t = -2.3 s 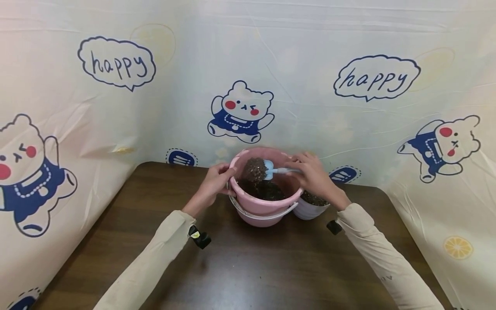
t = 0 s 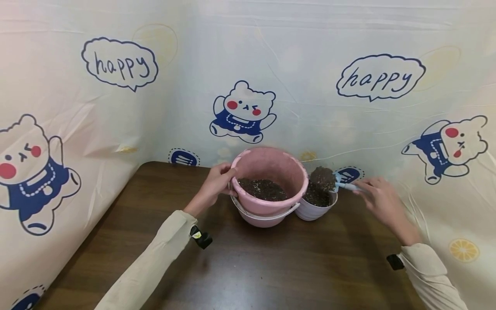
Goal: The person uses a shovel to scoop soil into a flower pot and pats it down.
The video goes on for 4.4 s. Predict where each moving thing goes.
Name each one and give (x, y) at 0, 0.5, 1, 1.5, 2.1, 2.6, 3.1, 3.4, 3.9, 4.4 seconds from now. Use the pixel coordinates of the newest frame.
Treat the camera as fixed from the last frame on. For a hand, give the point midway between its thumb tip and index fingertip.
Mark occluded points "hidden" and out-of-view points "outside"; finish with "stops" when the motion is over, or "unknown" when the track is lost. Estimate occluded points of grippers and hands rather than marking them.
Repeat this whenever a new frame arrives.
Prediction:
small light blue shovel: (339, 183) (337, 185) (336, 186) (343, 174) (326, 156) (297, 161) (282, 172) (278, 177) (269, 183) (263, 183)
right hand: (348, 188) (351, 184) (350, 183) (356, 173) (337, 157) (303, 160) (286, 167) (279, 170) (272, 173) (269, 180)

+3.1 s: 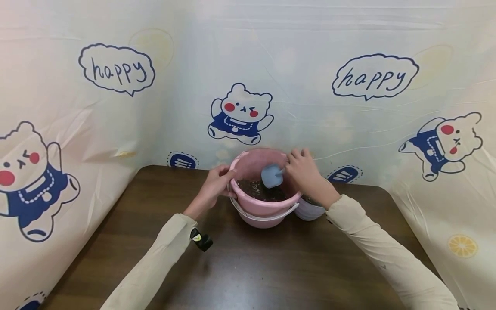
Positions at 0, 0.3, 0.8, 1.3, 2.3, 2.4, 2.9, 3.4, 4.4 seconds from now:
small light blue shovel: (280, 172) (276, 178) (267, 184) (262, 184) (262, 184) (262, 183) (264, 178) (273, 169) (311, 163)
right hand: (284, 168) (277, 171) (271, 174) (268, 181) (265, 180) (266, 180) (270, 176) (280, 171) (318, 167)

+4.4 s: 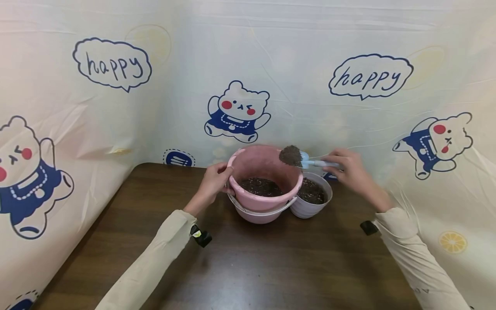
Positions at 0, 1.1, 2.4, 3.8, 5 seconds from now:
small light blue shovel: (308, 161) (329, 182) stops
right hand: (315, 165) (336, 185) (338, 181) (331, 184) (332, 185)

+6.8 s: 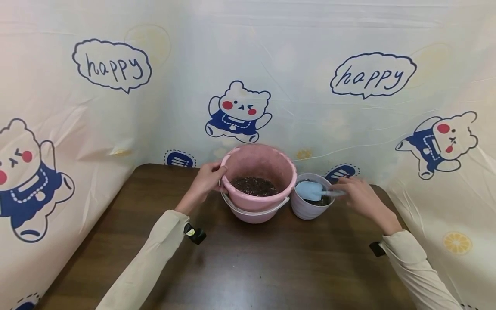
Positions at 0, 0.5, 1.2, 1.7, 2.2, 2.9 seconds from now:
small light blue shovel: (322, 192) (326, 188) (323, 153) (292, 159) (273, 170) (264, 183)
right hand: (327, 193) (332, 190) (330, 156) (296, 157) (273, 165) (266, 176)

